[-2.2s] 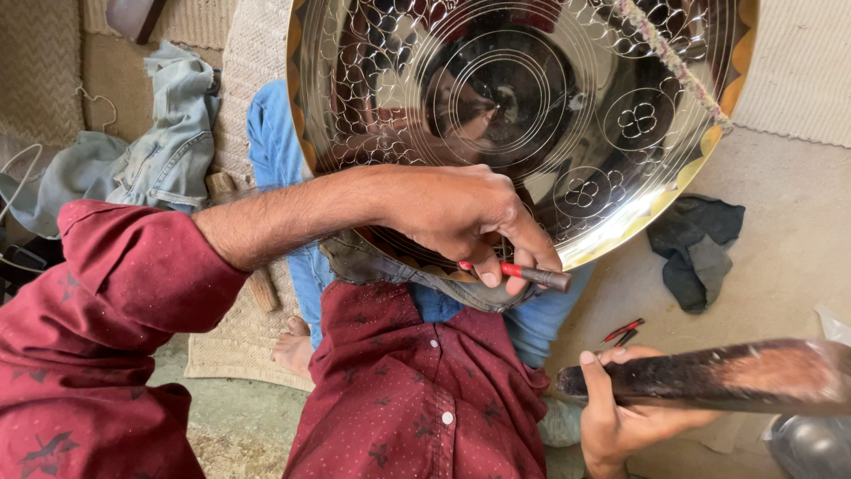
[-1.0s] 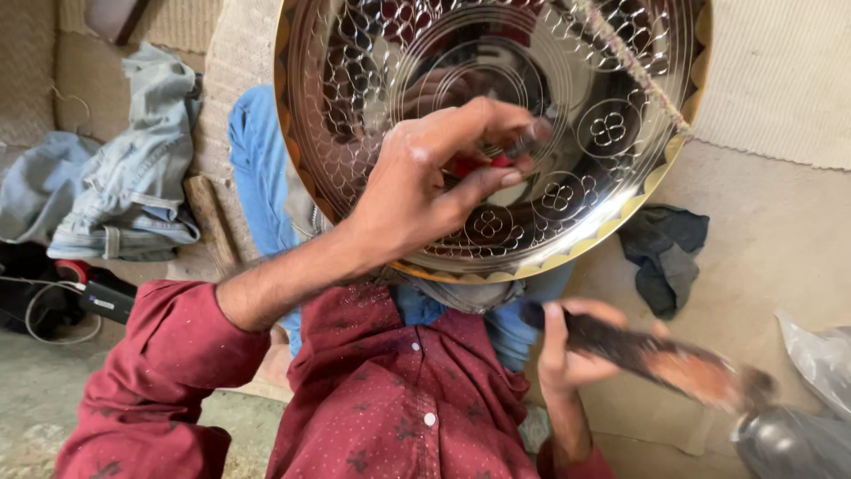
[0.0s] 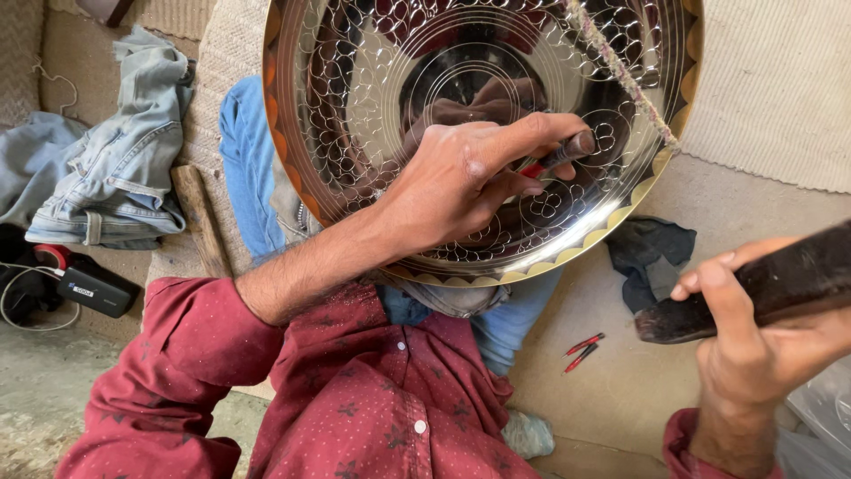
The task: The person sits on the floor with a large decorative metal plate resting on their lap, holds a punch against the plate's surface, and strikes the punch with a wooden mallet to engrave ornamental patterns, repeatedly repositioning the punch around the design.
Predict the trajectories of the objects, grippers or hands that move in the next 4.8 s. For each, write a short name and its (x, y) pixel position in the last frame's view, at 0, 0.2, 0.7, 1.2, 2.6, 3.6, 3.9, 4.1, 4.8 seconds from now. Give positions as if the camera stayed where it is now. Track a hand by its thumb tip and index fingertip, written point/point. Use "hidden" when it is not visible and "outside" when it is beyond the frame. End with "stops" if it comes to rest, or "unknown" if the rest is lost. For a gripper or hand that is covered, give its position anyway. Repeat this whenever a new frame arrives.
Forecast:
red and dark metal punch: (548, 160) (543, 160) (507, 152) (561, 192) (548, 178) (508, 166) (548, 191) (554, 210) (542, 253)
dark wooden mallet: (771, 283) (669, 172) (706, 109) (699, 218) (675, 204) (671, 146) (687, 197) (648, 241) (665, 325)
left hand: (537, 179)/(580, 125) (525, 177)/(562, 130) (512, 172)/(505, 117) (539, 210)/(598, 164) (533, 197)/(575, 153) (506, 179)/(519, 133) (533, 211)/(583, 161) (517, 217)/(594, 183) (518, 260)/(597, 265)
right hand: (703, 262)/(740, 258) (690, 253)/(758, 189) (746, 214)/(744, 103) (688, 291)/(756, 205) (663, 283)/(768, 224) (746, 236)/(747, 129) (694, 275)/(752, 193) (652, 306)/(701, 251) (584, 324)/(664, 305)

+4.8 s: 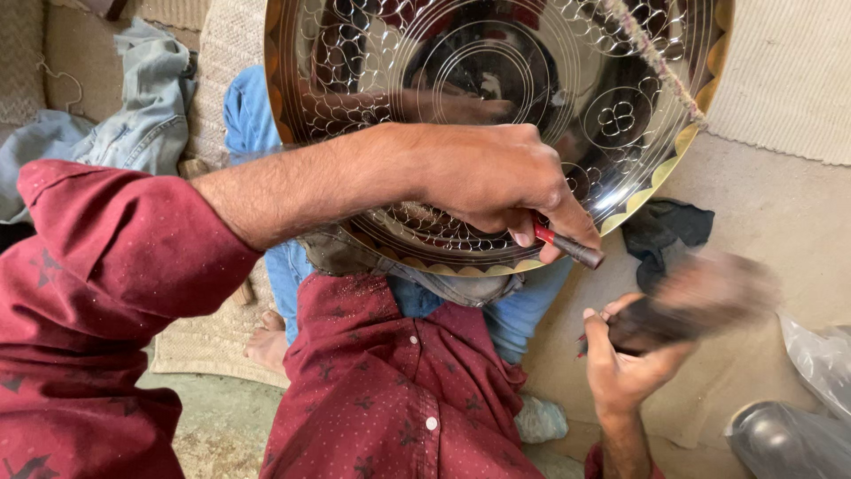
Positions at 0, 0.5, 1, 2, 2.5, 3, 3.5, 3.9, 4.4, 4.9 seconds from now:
red and dark metal punch: (555, 239) (561, 177) (547, 164) (488, 160) (541, 171) (566, 220) (547, 256) (548, 177) (525, 167) (475, 178)
dark wooden mallet: (681, 309) (705, 239) (689, 170) (646, 118) (685, 182) (729, 260) (622, 295) (777, 263) (732, 135) (605, 148)
left hand: (530, 247)/(611, 250) (542, 200)/(595, 152) (516, 180)/(571, 127) (504, 170)/(485, 139) (521, 187)/(569, 140) (535, 229)/(614, 201) (521, 268)/(582, 279) (533, 190)/(586, 142) (498, 189)/(536, 135) (488, 183)/(464, 139)
right hand: (597, 309)/(680, 288) (643, 286)/(768, 256) (682, 252)/(773, 165) (776, 191)/(693, 91) (741, 265)/(752, 181) (637, 306)/(759, 258) (598, 314)/(679, 309) (672, 285)/(795, 253) (679, 235)/(768, 125) (728, 203)/(657, 96)

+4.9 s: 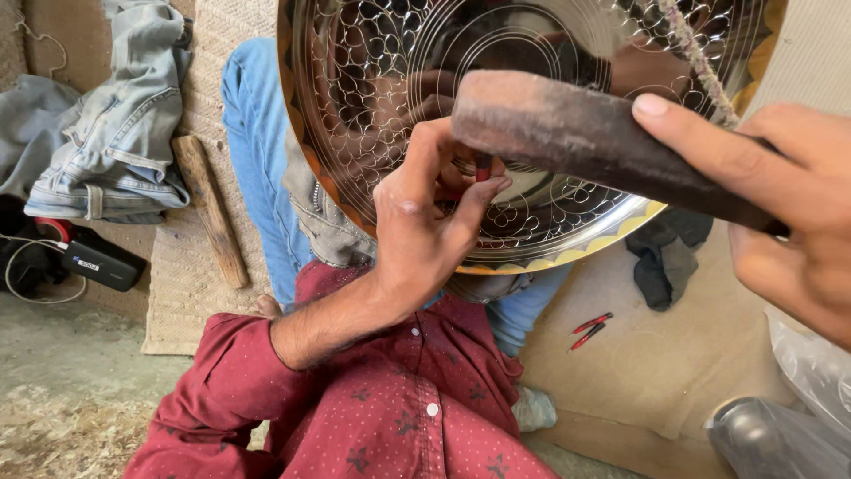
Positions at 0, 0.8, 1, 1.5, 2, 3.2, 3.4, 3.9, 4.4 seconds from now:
red and dark metal punch: (483, 169) (521, 158) (535, 165) (558, 202) (550, 255) (549, 263) (550, 249) (558, 235) (521, 167)
dark wooden mallet: (618, 144) (729, 109) (748, 127) (780, 242) (707, 312) (609, 309) (612, 292) (726, 376) (685, 239)
left hand: (495, 174)/(475, 128) (510, 187)/(533, 121) (524, 191)/(552, 128) (536, 226)/(601, 177) (523, 256)/(605, 265) (517, 270)/(598, 284) (514, 258)/(595, 254) (520, 238)/(603, 222) (519, 180)/(553, 130)
right hand: (737, 206)/(679, 93) (735, 225)/(767, 85) (721, 239)/(776, 122) (678, 299)/(777, 254) (601, 315)/(682, 298) (593, 323)/(630, 333) (585, 322)/(651, 322) (674, 332)/(832, 389) (624, 290)/(694, 256)

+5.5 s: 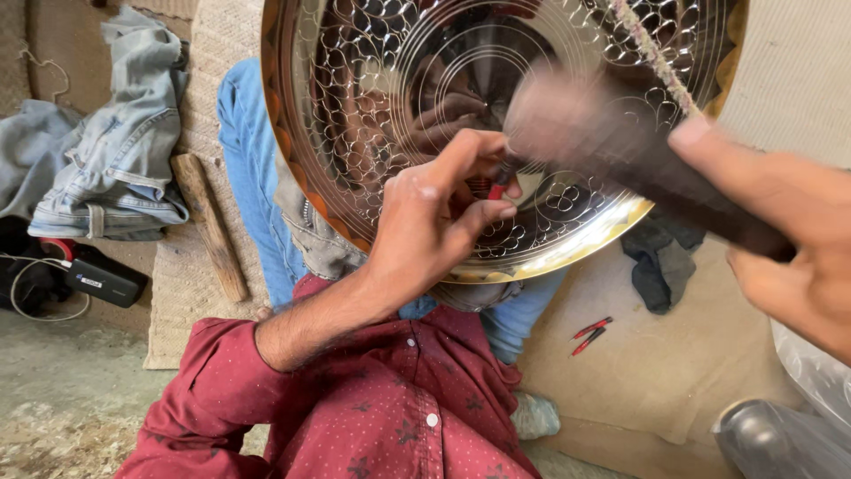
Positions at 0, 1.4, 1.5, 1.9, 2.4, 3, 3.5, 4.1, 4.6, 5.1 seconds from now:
red and dark metal punch: (501, 181) (558, 254) (560, 258) (555, 223) (509, 187) (557, 218) (563, 268) (558, 279) (576, 260) (573, 264)
dark wooden mallet: (641, 160) (726, 372) (666, 310) (668, 264) (661, 182) (728, 204) (676, 308) (643, 331) (669, 316) (719, 348)
left hand: (506, 202)/(507, 144) (523, 261)/(611, 255) (522, 263)/(608, 259) (527, 244)/(589, 199) (512, 212)/(520, 147) (536, 242)/(583, 191) (535, 283)/(619, 274) (521, 284)/(602, 300) (551, 271)/(639, 265) (544, 277)/(624, 276)
right hand: (739, 237)/(703, 130) (634, 340)/(763, 350) (634, 337)/(688, 322) (653, 307)/(704, 257) (698, 255)/(749, 169) (687, 301)/(774, 204) (622, 344)/(717, 317) (607, 345)/(667, 347) (597, 334)/(690, 323) (629, 331)/(719, 329)

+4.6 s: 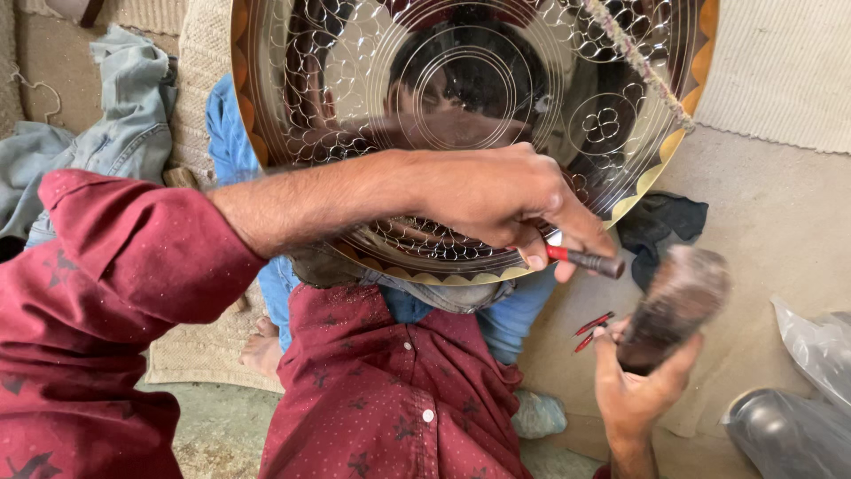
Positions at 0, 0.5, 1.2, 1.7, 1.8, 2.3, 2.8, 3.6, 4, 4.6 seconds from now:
red and dark metal punch: (572, 257) (569, 262) (524, 191) (486, 181) (483, 179) (511, 185) (537, 182) (574, 248) (548, 192) (495, 182)
dark wooden mallet: (672, 309) (723, 339) (644, 178) (636, 114) (662, 94) (647, 152) (670, 195) (654, 291) (662, 208) (628, 150)
left hand: (547, 269)/(634, 260) (541, 275)/(621, 271) (506, 208)/(537, 149) (504, 200)/(486, 152) (505, 205)/(483, 158) (520, 203)/(514, 151) (533, 206)/(557, 155) (540, 258)/(628, 251) (528, 204)/(582, 149) (497, 198)/(490, 149)
right hand: (600, 330)/(692, 315) (631, 326)/(722, 321) (695, 247)/(725, 148) (761, 192)/(710, 88) (775, 185)/(753, 68) (761, 207)/(681, 113) (714, 278)/(730, 170) (648, 325)/(690, 314) (686, 270)/(749, 197) (750, 204)/(678, 101)

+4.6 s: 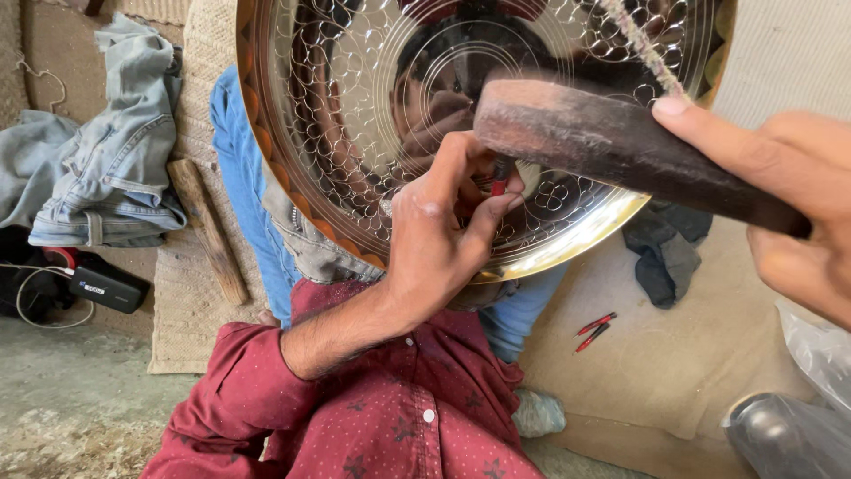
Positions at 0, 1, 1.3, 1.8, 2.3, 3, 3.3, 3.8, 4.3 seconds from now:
red and dark metal punch: (500, 180) (574, 201) (567, 235) (545, 272) (561, 256) (547, 171) (506, 160) (537, 164) (566, 206)
dark wooden mallet: (636, 149) (711, 348) (638, 292) (635, 359) (687, 406) (659, 184) (813, 190) (736, 144) (761, 280)
left hand: (501, 195)/(495, 145) (544, 223)/(620, 177) (537, 245)/(626, 238) (517, 267)/(578, 303) (531, 258)/(610, 286) (518, 182)/(578, 129) (507, 175)/(514, 125) (528, 189)/(553, 135) (540, 224)/(615, 181)
right hand: (758, 206)/(688, 100) (626, 366)/(754, 351) (599, 332)/(664, 327) (565, 331)/(623, 352) (592, 333)/(685, 370) (692, 280)/(758, 217) (729, 235)/(738, 215) (740, 243)/(753, 206) (667, 307)/(707, 296)

